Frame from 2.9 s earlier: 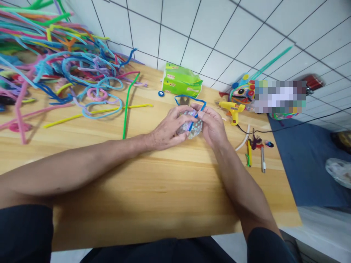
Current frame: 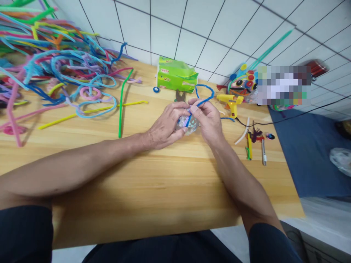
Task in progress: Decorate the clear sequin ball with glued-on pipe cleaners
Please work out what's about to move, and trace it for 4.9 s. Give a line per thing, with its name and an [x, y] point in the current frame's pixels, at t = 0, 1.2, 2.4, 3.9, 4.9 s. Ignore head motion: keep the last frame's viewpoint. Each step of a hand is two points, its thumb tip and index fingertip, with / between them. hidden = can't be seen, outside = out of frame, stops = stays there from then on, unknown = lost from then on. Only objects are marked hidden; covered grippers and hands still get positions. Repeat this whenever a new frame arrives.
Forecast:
left hand: [187, 131]/[191, 116] [186, 129]/[191, 114] [188, 132]/[193, 112] [187, 133]/[192, 105] [188, 132]/[191, 103]
right hand: [192, 107]/[191, 107] [191, 109]/[192, 114] [190, 108]/[191, 109] [190, 113]/[191, 108] [190, 112]/[195, 113]

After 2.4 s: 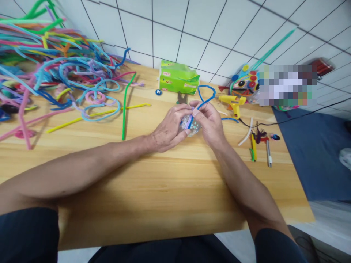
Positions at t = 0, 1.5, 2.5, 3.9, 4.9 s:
left hand: [190, 134]/[195, 114] [190, 135]/[195, 108] stops

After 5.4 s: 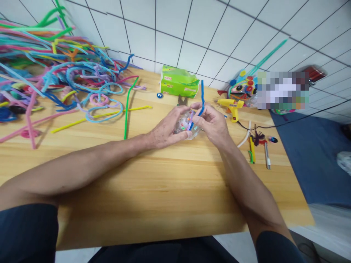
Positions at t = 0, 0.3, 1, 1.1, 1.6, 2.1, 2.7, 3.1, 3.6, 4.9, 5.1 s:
long blue pipe cleaner: [203, 95] [202, 95] [202, 98] [201, 98] [202, 96] [201, 96] [193, 101] [195, 100] [204, 102] stops
left hand: [189, 136]/[195, 108] [189, 136]/[195, 109] [188, 129]/[192, 110] [188, 129]/[191, 110] [190, 136]/[194, 110] [191, 138]/[191, 107] [191, 133]/[193, 109] [190, 135]/[195, 110] stops
right hand: [190, 118]/[193, 118] [189, 119]/[192, 117] [190, 119]/[192, 120] [190, 120]/[192, 120] [188, 119]/[192, 117] [186, 122]/[194, 120] [194, 120]/[192, 119] [196, 126]/[194, 119] [195, 123]/[194, 122] [190, 117]/[192, 117] [190, 117]/[193, 117]

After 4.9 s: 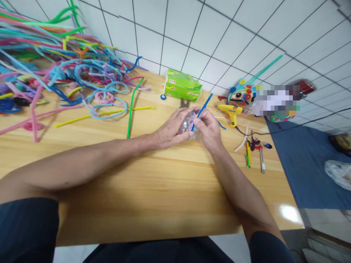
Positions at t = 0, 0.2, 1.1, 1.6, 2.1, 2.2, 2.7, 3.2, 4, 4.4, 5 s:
long blue pipe cleaner: [205, 105] [205, 106] [211, 113] [210, 113] [210, 113] [209, 113] [208, 114] [207, 114] [206, 115] [224, 102] [212, 104]
left hand: [193, 137]/[198, 110] [194, 138]/[198, 111] [193, 134]/[195, 112] [192, 137]/[198, 113] [190, 141]/[198, 112] [189, 141]/[198, 113] [194, 131]/[194, 116] [193, 137]/[198, 118] [196, 133]/[195, 113] stops

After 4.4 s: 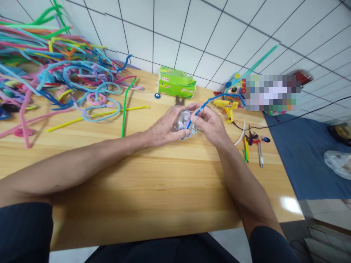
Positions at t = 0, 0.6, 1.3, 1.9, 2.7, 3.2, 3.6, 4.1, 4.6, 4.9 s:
long blue pipe cleaner: [217, 96] [205, 99] [206, 92] [214, 94] [219, 99] [220, 98] [231, 104] [234, 106] [238, 106] [246, 108]

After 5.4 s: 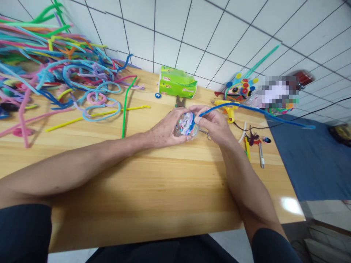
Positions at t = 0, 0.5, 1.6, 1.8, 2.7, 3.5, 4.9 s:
long blue pipe cleaner: [250, 108] [252, 111] [239, 111] [239, 111] [229, 104] [226, 106] [214, 107]

